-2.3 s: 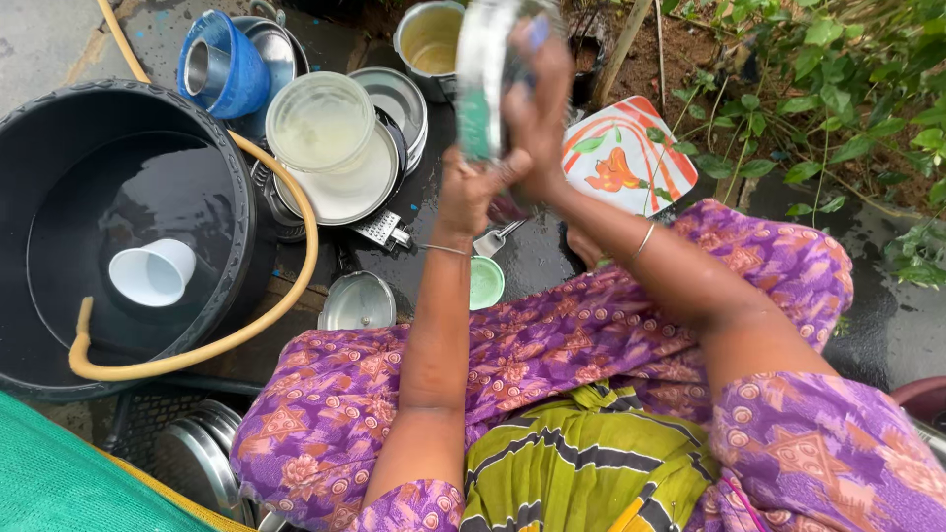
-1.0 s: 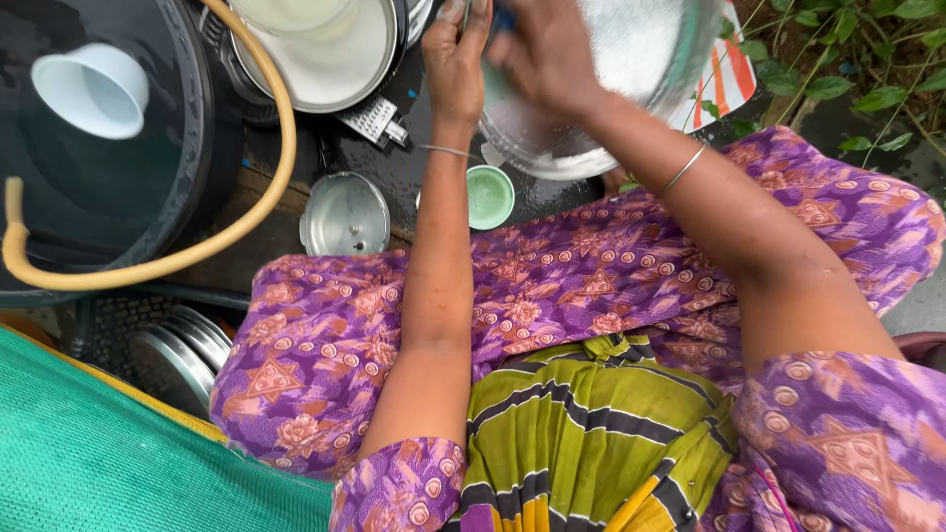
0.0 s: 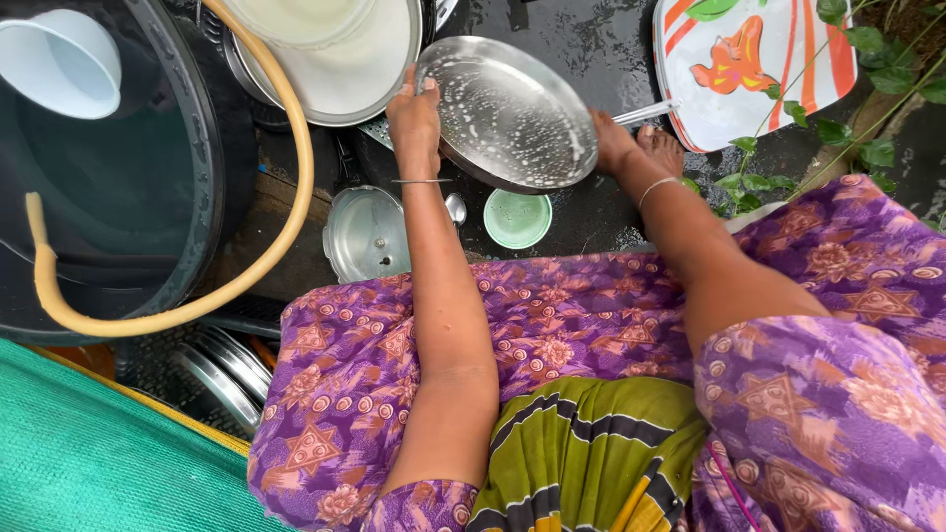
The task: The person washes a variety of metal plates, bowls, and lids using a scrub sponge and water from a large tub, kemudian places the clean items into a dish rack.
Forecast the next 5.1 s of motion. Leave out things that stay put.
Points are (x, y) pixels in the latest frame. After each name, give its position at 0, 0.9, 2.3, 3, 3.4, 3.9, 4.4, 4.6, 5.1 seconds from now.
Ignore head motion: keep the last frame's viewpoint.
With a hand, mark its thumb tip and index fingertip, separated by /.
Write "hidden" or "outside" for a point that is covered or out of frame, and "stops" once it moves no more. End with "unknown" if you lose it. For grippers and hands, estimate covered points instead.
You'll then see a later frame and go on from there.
round steel plate: (506, 114) (566, 102) (569, 84) stops
blue scrub sponge: hidden (627, 124) (752, 42) (692, 103) (693, 91) (684, 103) (717, 105) (710, 104) (646, 139)
steel spatula: (636, 115) (619, 73) (704, 118) (616, 79) (526, 79) (542, 71) (534, 74) (534, 75) (516, 107)
square white plate with orange flower: (751, 62) (751, 62) (751, 62) (751, 62) (751, 62) (751, 76) (783, 64) (786, 60) (729, 99)
left hand: (430, 81)/(412, 63) (515, 74)/(529, 83) (679, 166)/(659, 140) (603, 121)/(576, 119) (532, 130)/(520, 114) (536, 124)/(521, 110) (533, 131)/(523, 119) (539, 131)/(530, 120) (579, 116)/(572, 112)
right hand: (571, 151)/(560, 121) (621, 74)/(620, 95) (808, 11)/(778, 14) (704, 64)/(704, 85) (683, 98)/(702, 79) (663, 121)/(676, 105) (697, 128)/(712, 98) (703, 123)/(717, 95) (645, 133)/(651, 123)

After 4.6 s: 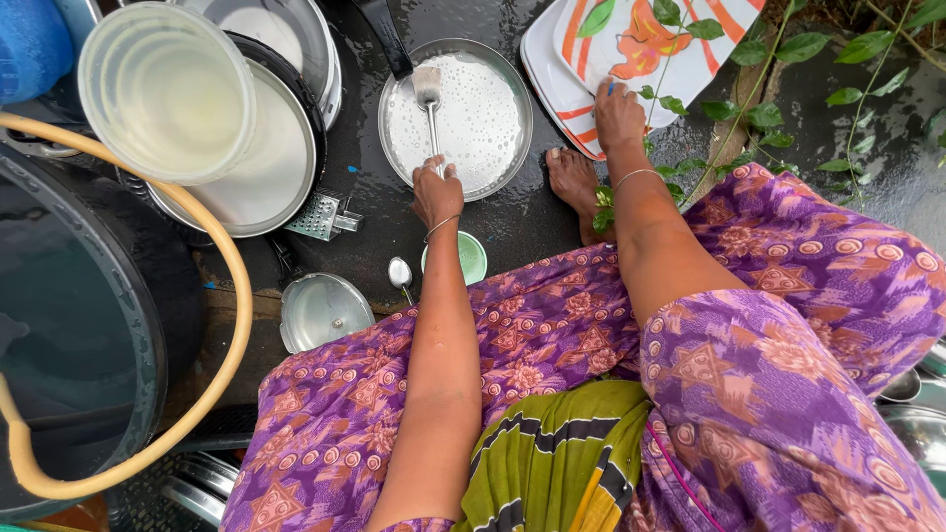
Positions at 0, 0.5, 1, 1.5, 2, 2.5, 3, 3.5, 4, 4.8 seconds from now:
blue scrub sponge: (609, 89) (544, 146) (442, 236) (451, 246) (451, 247) (451, 248) (362, 59) (396, 142) (467, 66) (343, 234)
steel spatula: (432, 118) (394, 363) stops
square white plate with orange flower: (655, 30) (605, 82) (434, 158) (246, 219) (234, 168) (225, 182) (354, 134) (435, 149) (413, 165) (343, 192)
left hand: (448, 169)/(438, 161) (476, 145)/(473, 142) (370, 167)/(387, 151) (147, 261)/(228, 242) (151, 241)/(189, 188) (170, 238)/(225, 209) (260, 175)/(302, 161) (314, 195)/(356, 201) (315, 214)/(347, 193) (197, 268)/(270, 217)
right hand: (610, 107)/(612, 78) (550, 138)/(552, 127) (429, 248)/(427, 223) (455, 255)/(441, 239) (449, 244)/(429, 239) (430, 238)/(424, 218) (353, 111)/(331, 60) (438, 174)/(415, 170) (471, 120)/(454, 93) (389, 270)/(341, 270)

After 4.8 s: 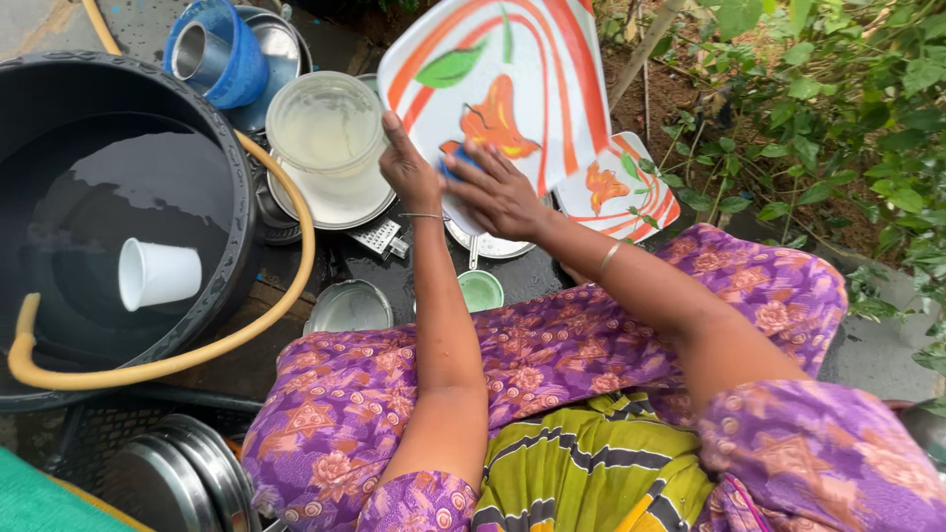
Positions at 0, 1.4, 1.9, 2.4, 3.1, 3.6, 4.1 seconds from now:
blue scrub sponge: (460, 160) (540, 30) (555, 116) (572, 90) (600, 50) (655, 56) (620, 43)
square white plate with orange flower: (497, 100) (544, 125) (482, 105) (562, 95) (579, 111) (589, 116) (580, 149)
left hand: (393, 119)/(429, 126) (433, 117)/(449, 156) (367, 120)/(397, 152) (456, 139)/(461, 119) (540, 183)/(532, 141) (551, 192)/(547, 148) (536, 189)/(536, 150)
right hand: (472, 205)/(450, 182) (509, 74)/(526, 25) (552, 143)/(541, 132) (631, 28)/(646, 8) (575, 47)/(584, 24) (655, 10)/(659, 12) (594, 37)/(603, 25)

